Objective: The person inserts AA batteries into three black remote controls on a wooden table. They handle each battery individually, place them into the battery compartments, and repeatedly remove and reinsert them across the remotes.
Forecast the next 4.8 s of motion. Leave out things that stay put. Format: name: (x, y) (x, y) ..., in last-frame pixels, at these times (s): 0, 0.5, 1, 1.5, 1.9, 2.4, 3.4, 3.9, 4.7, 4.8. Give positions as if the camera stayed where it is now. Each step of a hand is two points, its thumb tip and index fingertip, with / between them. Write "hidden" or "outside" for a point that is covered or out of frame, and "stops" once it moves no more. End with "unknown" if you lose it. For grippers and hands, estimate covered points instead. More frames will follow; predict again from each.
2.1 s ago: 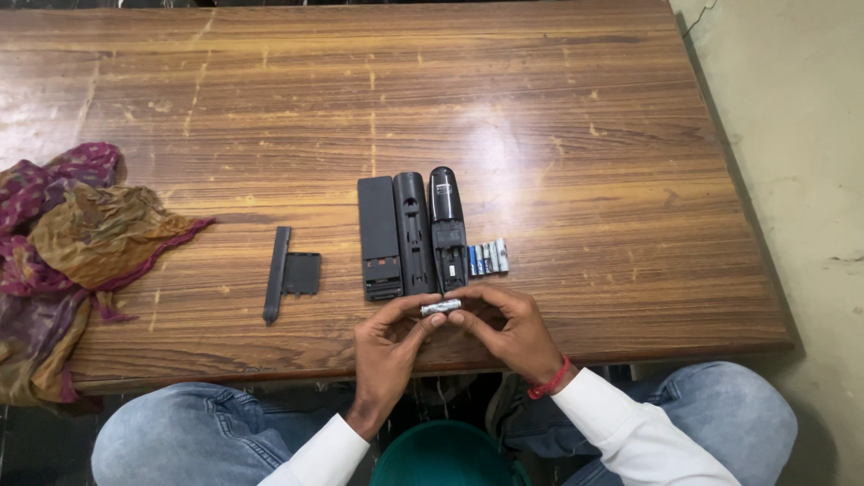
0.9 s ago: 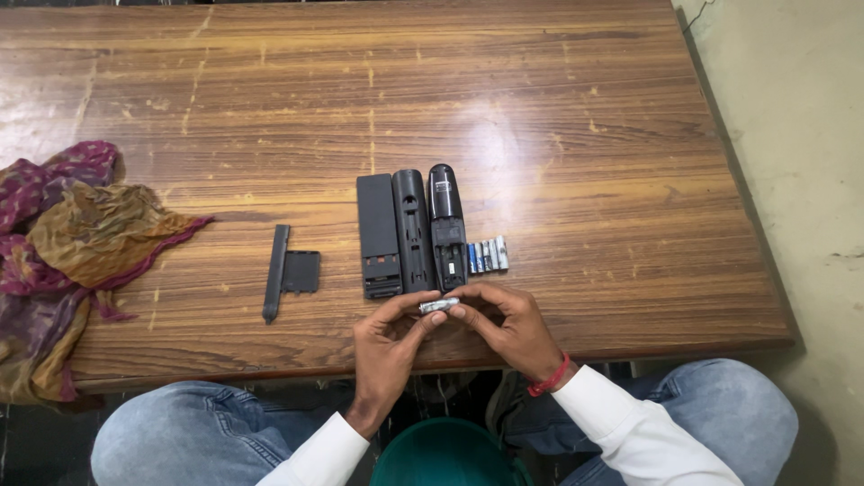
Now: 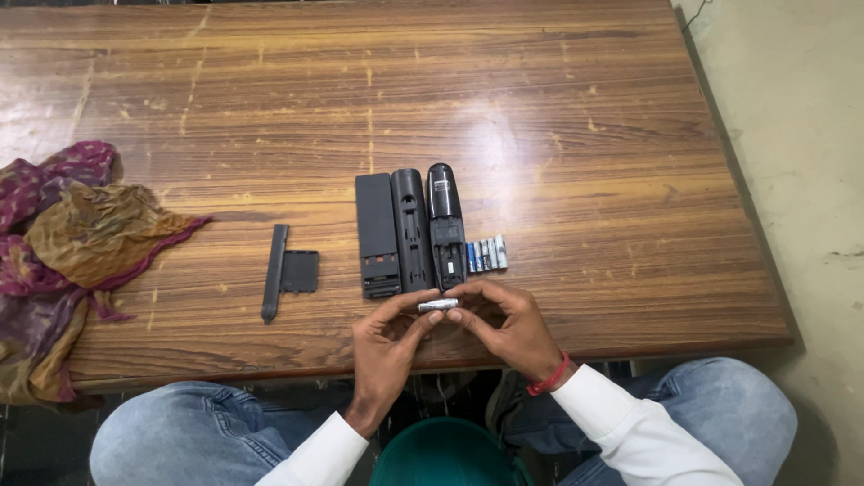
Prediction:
silver AA battery: (437, 304) (438, 304) (440, 306) (449, 316) (449, 317) (448, 320) (428, 304) (474, 272) (451, 265) (448, 265)
right hand: (452, 318)/(447, 295) (452, 317)/(448, 295) (453, 322)/(450, 300) (449, 330)/(449, 308) (449, 331)/(447, 309) (447, 332)/(447, 313) (449, 325)/(447, 299) (482, 282)/(483, 265) (461, 285)/(460, 277) (462, 290)/(456, 281)

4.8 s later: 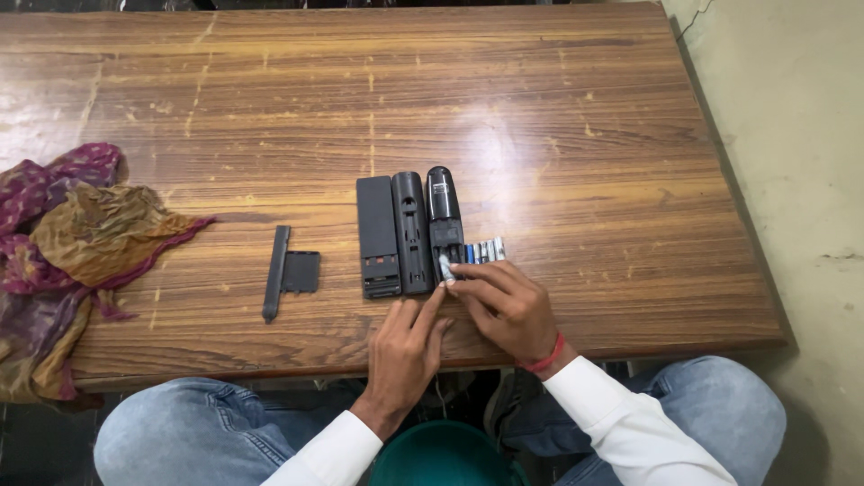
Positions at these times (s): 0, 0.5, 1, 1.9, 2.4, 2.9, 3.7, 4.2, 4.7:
silver AA battery: (499, 248) (499, 248) (499, 248) (499, 248) (499, 248) (506, 253) (454, 272) (442, 273) (441, 266)
right hand: (461, 292)/(454, 283) (458, 292)/(455, 280) (460, 288)/(462, 278) (455, 292)/(461, 274) (512, 264)/(514, 218) (505, 266)/(506, 228) (460, 271)/(461, 242) (448, 281)/(443, 248) (445, 280)/(446, 242)

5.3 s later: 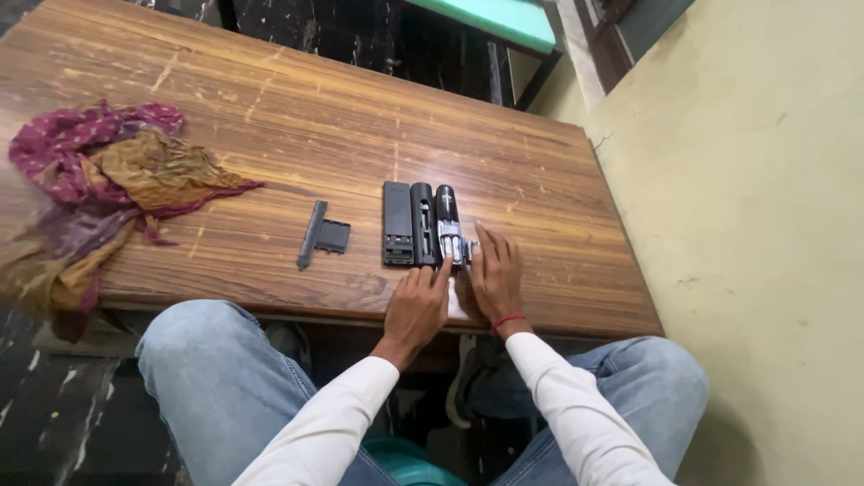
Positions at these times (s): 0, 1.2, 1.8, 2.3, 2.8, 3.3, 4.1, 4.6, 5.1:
blue battery: (466, 250) (466, 250) (466, 250) (476, 240) (459, 234) (439, 241) stops
left hand: (446, 286)/(447, 255) (458, 230)/(448, 216) (420, 293)/(426, 199) (442, 280)/(425, 200) (443, 276)/(431, 206) (442, 275)/(431, 207) (439, 275)/(429, 210) (439, 278)/(430, 207) (440, 280)/(431, 203)
right hand: (477, 250)/(478, 226) (491, 234)/(487, 226) (480, 272)/(477, 240) (476, 259)/(476, 230) (459, 251)/(465, 226) (446, 249)/(448, 234) (448, 262)/(440, 239) (483, 268)/(481, 235) (485, 259)/(484, 234)

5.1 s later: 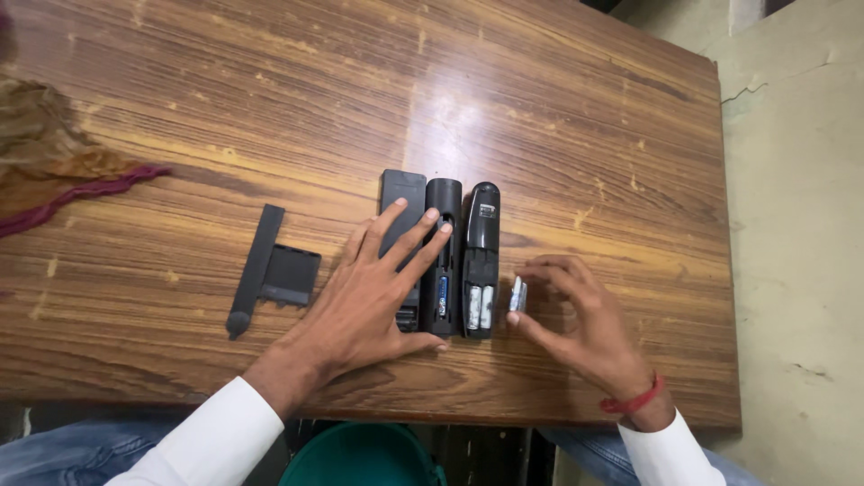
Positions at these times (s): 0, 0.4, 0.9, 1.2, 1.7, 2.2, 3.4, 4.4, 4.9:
silver and blue battery: (516, 294) (526, 281) (510, 271) (472, 268) (469, 232) (465, 243) hidden (440, 234) (440, 234)
left hand: (444, 356)/(449, 225) (444, 353)/(446, 222) (448, 354)/(443, 221) (445, 351)/(447, 217) (447, 346)/(444, 228) (446, 348)/(447, 224) (445, 349)/(441, 218) (442, 360)/(432, 210) (452, 333)/(442, 229)
right hand: (514, 320)/(519, 277) (524, 304)/(530, 267) (504, 298)/(522, 249) (481, 281)/(490, 264) (473, 258)/(473, 217) (460, 263)/(469, 227) (466, 258)/(456, 231) (507, 284)/(476, 284) (494, 323)/(504, 275)

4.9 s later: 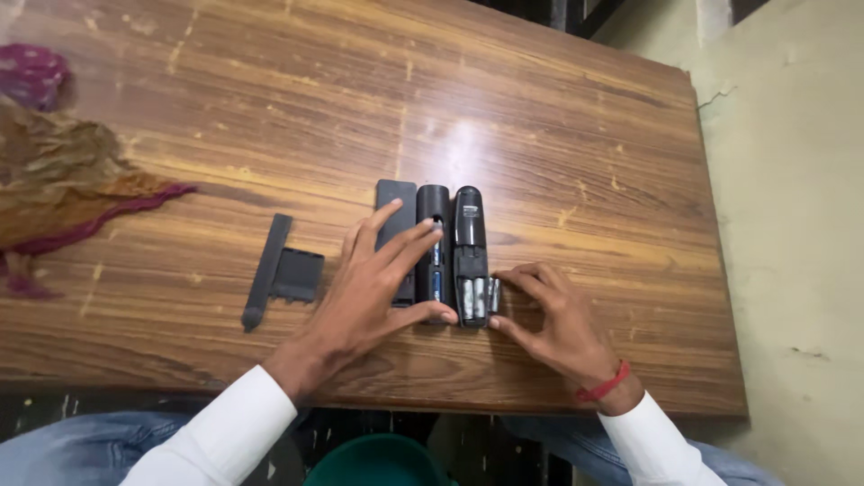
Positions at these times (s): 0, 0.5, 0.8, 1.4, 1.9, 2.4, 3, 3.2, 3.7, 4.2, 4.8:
black and silver battery: (495, 296) (485, 334) (458, 343) (427, 286) (426, 291) (425, 296) hidden hidden hidden (410, 295) (426, 295)
left hand: (451, 326)/(438, 232) (460, 361)/(463, 325) (460, 362)/(462, 325) (417, 297)/(431, 274) (410, 301)/(438, 290) (402, 303)/(422, 293) (383, 324)/(437, 295) (378, 332)/(438, 294) (362, 317)/(437, 292) (374, 338)/(433, 297) (395, 300)/(427, 282)
right hand: (495, 320)/(501, 274) (486, 360)/(493, 312) (471, 392)/(484, 336) (455, 396)/(454, 364) (449, 399)/(446, 370) (449, 399)/(445, 372) (447, 397)/(442, 370) (446, 397)/(442, 370) (448, 395)/(445, 369) (448, 393)/(444, 368) (518, 316)/(522, 271)

